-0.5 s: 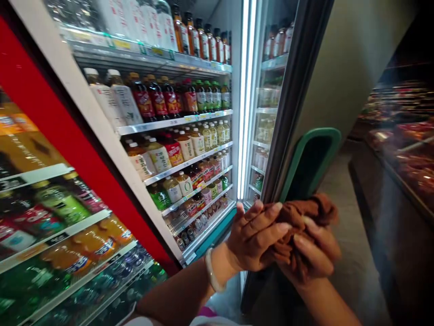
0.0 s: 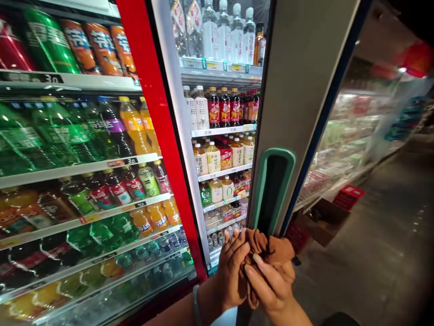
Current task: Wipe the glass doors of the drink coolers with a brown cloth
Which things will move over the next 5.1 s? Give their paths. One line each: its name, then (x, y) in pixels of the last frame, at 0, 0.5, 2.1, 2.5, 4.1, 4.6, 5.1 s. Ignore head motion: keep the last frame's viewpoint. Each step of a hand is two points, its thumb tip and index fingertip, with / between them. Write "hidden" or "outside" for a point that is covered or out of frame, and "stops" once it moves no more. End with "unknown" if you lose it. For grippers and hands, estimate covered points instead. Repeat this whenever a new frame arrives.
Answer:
brown cloth: (266, 254) (204, 174) hidden (173, 176) hidden hidden (144, 199)
glass cooler door with silver frame and green handle: (315, 127) (257, 137) (212, 223) stops
right hand: (257, 269)/(244, 277) (201, 192)/(196, 185) unknown

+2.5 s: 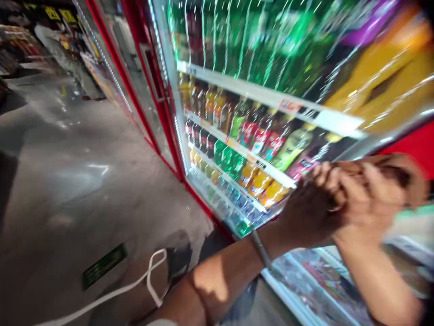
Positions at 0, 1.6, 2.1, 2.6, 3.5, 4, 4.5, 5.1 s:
brown cloth: (376, 179) hidden hidden (281, 162) (239, 160) (232, 159) (230, 158) (234, 152)
left hand: (355, 213)/(344, 177) (287, 145)/(302, 118) unknown

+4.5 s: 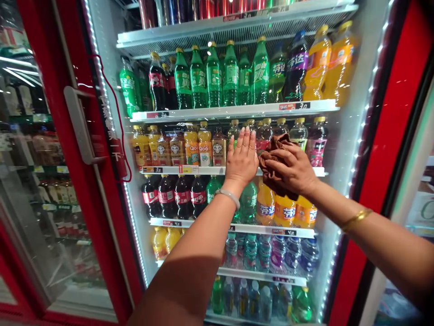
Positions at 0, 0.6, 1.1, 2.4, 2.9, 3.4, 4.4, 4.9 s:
brown cloth: (280, 166) (278, 157) (256, 158) (240, 159) (222, 158) (224, 175) (214, 155) (208, 146)
left hand: (254, 154)/(254, 132) (261, 158)/(259, 134) (270, 167)/(271, 141) (246, 159)/(248, 152) (229, 159)/(231, 152) (230, 172)/(230, 166) (217, 154)/(217, 145) (213, 149)/(208, 138)
right hand: (267, 171)/(263, 161) (267, 158)/(264, 147) (284, 144)/(271, 124) (259, 142)/(252, 123) (240, 138)/(238, 117) (238, 145)/(238, 119) (239, 146)/(230, 127) (233, 152)/(221, 137)

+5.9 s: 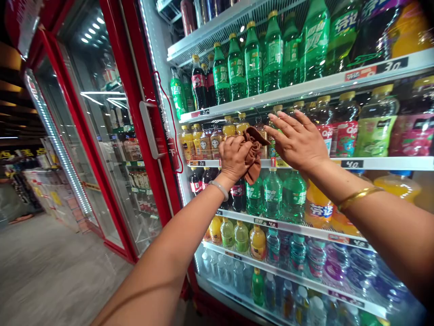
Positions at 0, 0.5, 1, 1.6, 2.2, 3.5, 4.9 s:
brown cloth: (252, 154) (224, 146) (218, 150) (236, 161) (217, 158) (231, 193) (263, 183)
left hand: (253, 151)/(249, 141) (230, 144)/(226, 136) (219, 147)/(213, 140) (238, 161)/(235, 151) (218, 159)/(218, 151) (230, 192)/(227, 185) (245, 172)/(243, 155)
right hand: (277, 140)/(263, 127) (249, 149)/(239, 128) (248, 150)/(238, 130) (246, 149)/(238, 130) (233, 166)/(225, 153) (231, 171)/(227, 153) (257, 194)/(248, 187)

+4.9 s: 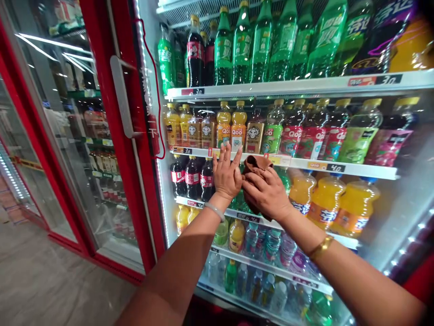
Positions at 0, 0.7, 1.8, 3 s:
brown cloth: (258, 179) (286, 187) (279, 177) (298, 168)
right hand: (249, 190)/(241, 182) (271, 186)/(269, 181) (274, 171)/(274, 159) (277, 170)/(275, 163)

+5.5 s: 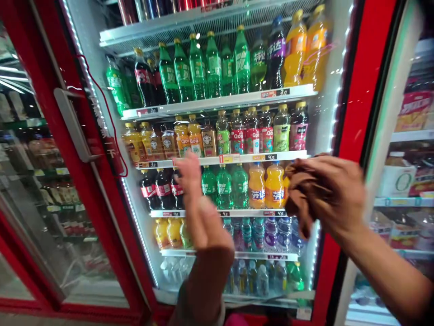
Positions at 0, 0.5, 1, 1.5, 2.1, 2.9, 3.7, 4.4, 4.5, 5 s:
brown cloth: hidden (267, 180) (264, 185) (263, 188) (268, 194) (299, 191) (274, 205) (265, 225) (278, 218) (254, 212)
left hand: (208, 209)/(200, 179) (238, 179)/(239, 165) (242, 182)/(240, 167) (242, 182)/(240, 167) (242, 182)/(240, 166) (246, 196)/(243, 181) (246, 197)/(244, 182) (243, 210)/(243, 197) (244, 214)/(243, 200) (235, 231)/(229, 214)

